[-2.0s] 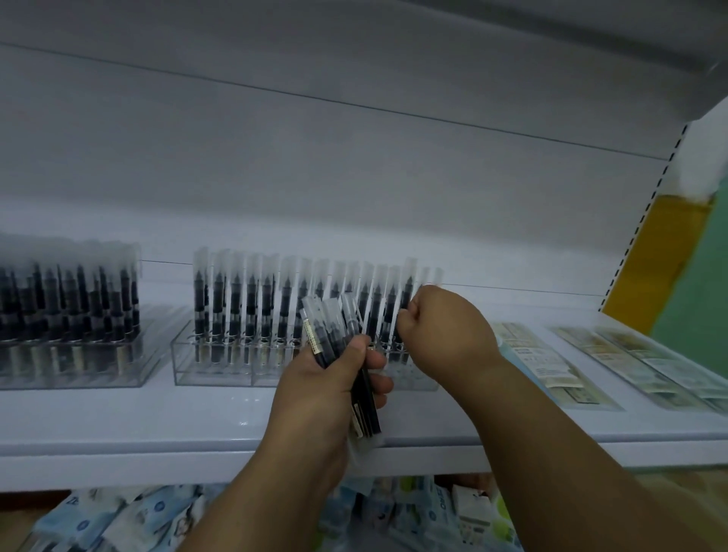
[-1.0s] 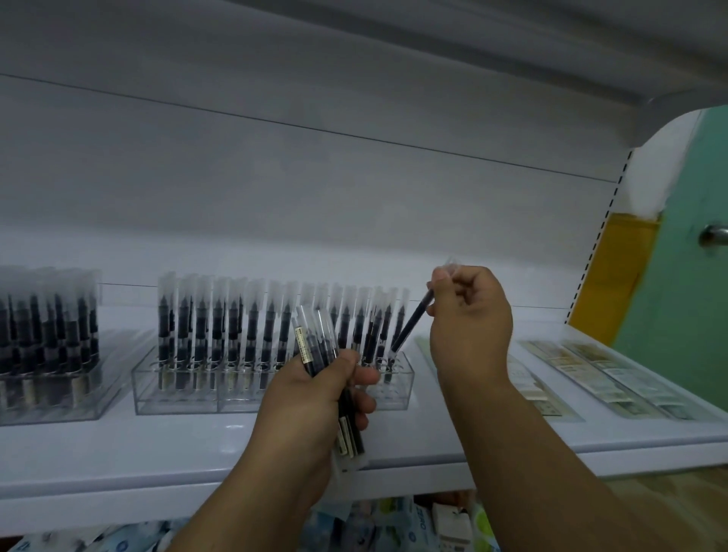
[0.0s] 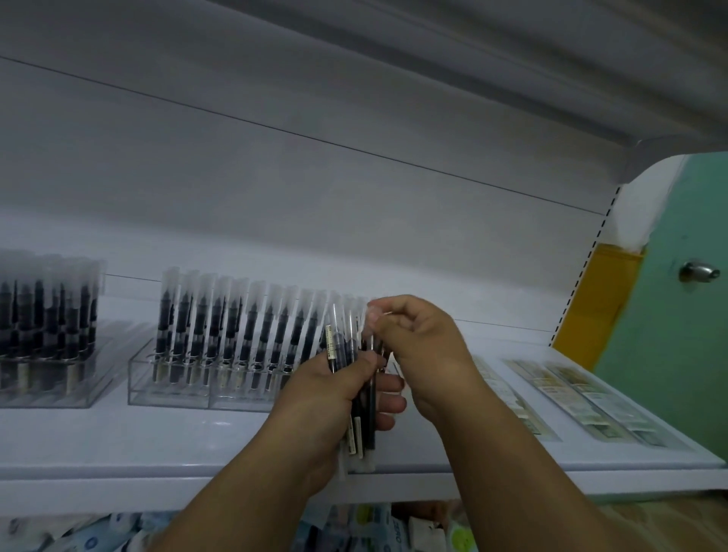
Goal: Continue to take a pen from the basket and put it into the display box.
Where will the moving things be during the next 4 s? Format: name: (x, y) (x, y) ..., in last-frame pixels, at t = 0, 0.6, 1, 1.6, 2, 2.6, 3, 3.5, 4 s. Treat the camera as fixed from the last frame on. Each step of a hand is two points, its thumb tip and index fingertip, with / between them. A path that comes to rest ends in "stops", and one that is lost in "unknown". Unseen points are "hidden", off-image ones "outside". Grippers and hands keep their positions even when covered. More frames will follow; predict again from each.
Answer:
bunch of black pens: (350, 381) (327, 366) (332, 369) (250, 378) (80, 365) (123, 359) (119, 358) (99, 365) (51, 372)
black pen with clear cap: (371, 381) (417, 328) (389, 348) hidden hidden hidden hidden hidden hidden
black pen with clear cap: hidden hidden hidden (267, 372) (187, 313) (157, 304) (152, 338) hidden hidden
black pen with clear cap: hidden hidden hidden hidden hidden hidden hidden (96, 349) (172, 300)
left hand: (372, 352)/(384, 361) (348, 356)/(354, 364) (354, 353)/(358, 361) (280, 357)/(289, 385) (101, 360)/(106, 380) (115, 374)/(128, 380) (111, 376)/(130, 372) (133, 361)/(118, 370) (90, 352)/(110, 353)
right hand: (368, 315)/(367, 312) (445, 283)/(456, 285) (395, 311)/(394, 314) (268, 332)/(273, 345) (229, 265)/(229, 281) (165, 269)/(176, 284) (158, 294)/(174, 321) (97, 316)/(107, 311) (204, 252)/(227, 231)

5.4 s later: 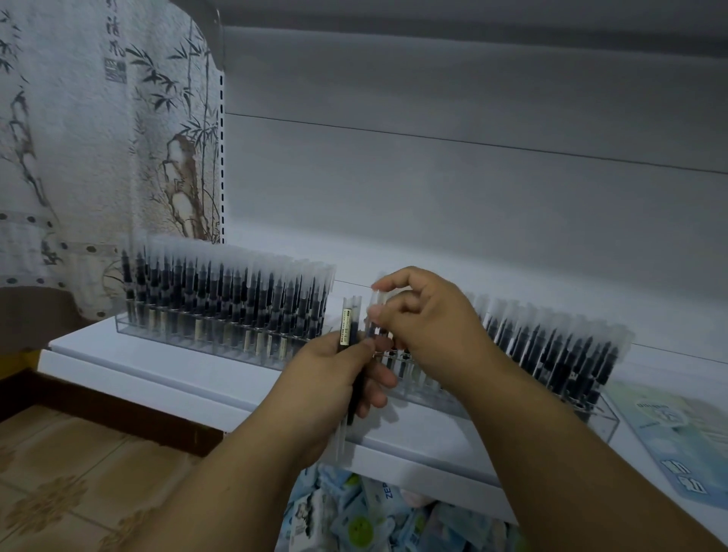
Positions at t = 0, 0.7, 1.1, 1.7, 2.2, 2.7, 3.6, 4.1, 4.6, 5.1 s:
bunch of black pens: (349, 353) (334, 327) (381, 352) hidden hidden hidden hidden hidden hidden hidden
black pen with clear cap: hidden hidden (389, 346) (399, 328) (424, 302) (408, 335) hidden hidden hidden hidden
black pen with clear cap: hidden hidden hidden (344, 319) (338, 321) (344, 313) (442, 319) (452, 317) (428, 336) (429, 343)
left hand: (366, 337)/(386, 345) (349, 317)/(373, 332) (395, 331)/(412, 362) (360, 297)/(391, 326) (350, 299)/(386, 335) (352, 292)/(385, 339) (396, 342)/(402, 359) (398, 382)/(395, 369) (394, 384)/(395, 372) (391, 389)/(396, 375)
right hand: (372, 303)/(375, 288) (406, 294)/(392, 276) (395, 287)/(388, 278) (410, 329)/(409, 311) (415, 297)/(420, 314) (403, 333)/(421, 358) (493, 296)/(485, 296) (461, 273)/(463, 286) (421, 294)/(443, 319) (418, 309)/(450, 340)

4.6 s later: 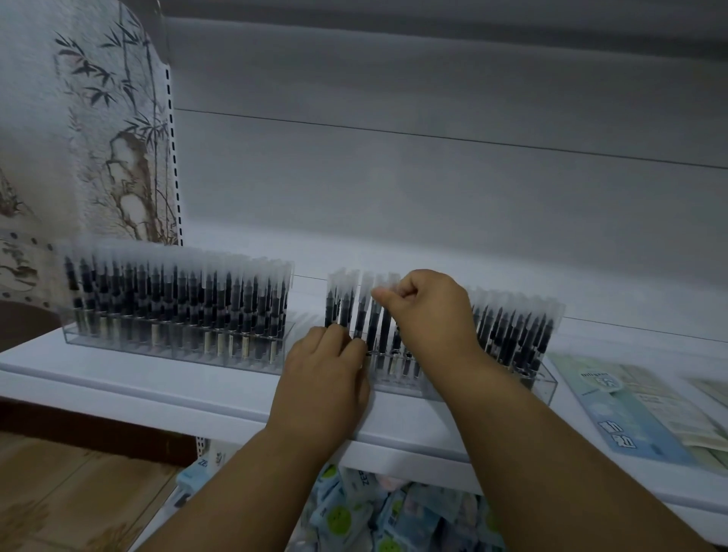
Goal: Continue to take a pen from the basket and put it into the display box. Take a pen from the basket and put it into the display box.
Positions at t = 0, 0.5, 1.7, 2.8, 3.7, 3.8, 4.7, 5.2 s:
left hand: (356, 373)/(356, 362) (354, 378)/(358, 364) outside outside outside outside outside outside
right hand: (376, 285)/(398, 307) (374, 299)/(405, 327) outside outside outside outside outside outside

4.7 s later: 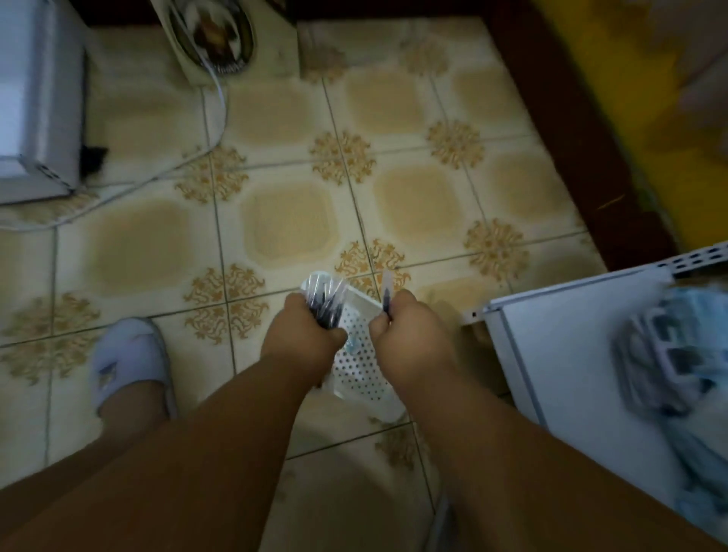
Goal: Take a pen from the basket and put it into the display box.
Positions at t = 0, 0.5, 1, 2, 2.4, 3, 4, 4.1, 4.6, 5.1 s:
bunch of black pens: (326, 310) outside hidden hidden hidden hidden hidden hidden hidden hidden
left hand: (340, 332)/(318, 315) outside unknown

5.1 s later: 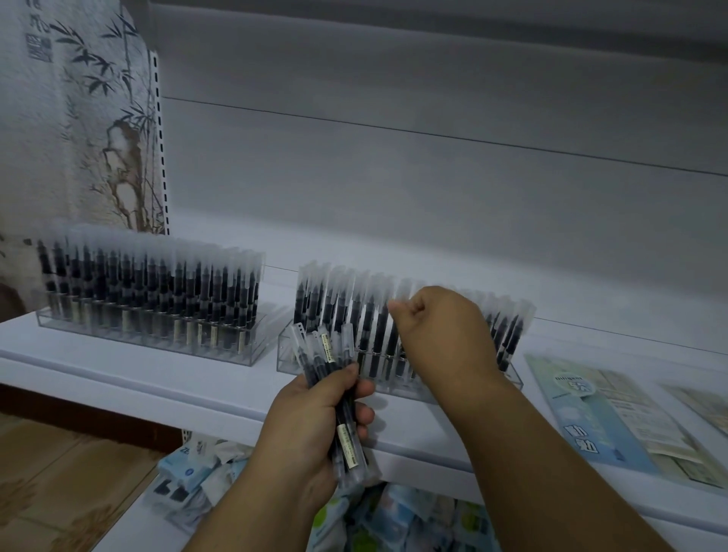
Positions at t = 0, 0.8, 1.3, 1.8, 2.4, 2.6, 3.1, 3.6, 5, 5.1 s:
bunch of black pens: (336, 403) (356, 406) (360, 409) (368, 406) (374, 398) (380, 394) (383, 384) (376, 370) (401, 389) (395, 390)
black pen with clear cap: hidden (429, 315) (412, 333) hidden hidden hidden hidden hidden hidden hidden
black pen with clear cap: hidden hidden hidden hidden hidden hidden (470, 306) (440, 324) hidden hidden
black pen with clear cap: hidden hidden hidden hidden hidden hidden hidden hidden (436, 357) (462, 324)
left hand: (357, 368)/(362, 372) (377, 371)/(377, 375) (386, 374)/(385, 378) (389, 371)/(398, 377) (388, 360)/(397, 369) (397, 365)/(406, 368) (401, 358)/(406, 365) (399, 339)/(395, 360) (419, 356)/(430, 367) (412, 359)/(419, 369)
right hand: (396, 293)/(412, 324) (455, 265)/(443, 282) (422, 299)/(429, 324) (460, 283)/(445, 290) (423, 300)/(443, 332) (417, 307)/(430, 347) (505, 261)/(489, 275) (450, 327)/(443, 316) (452, 300)/(446, 315) (497, 278)/(488, 291)

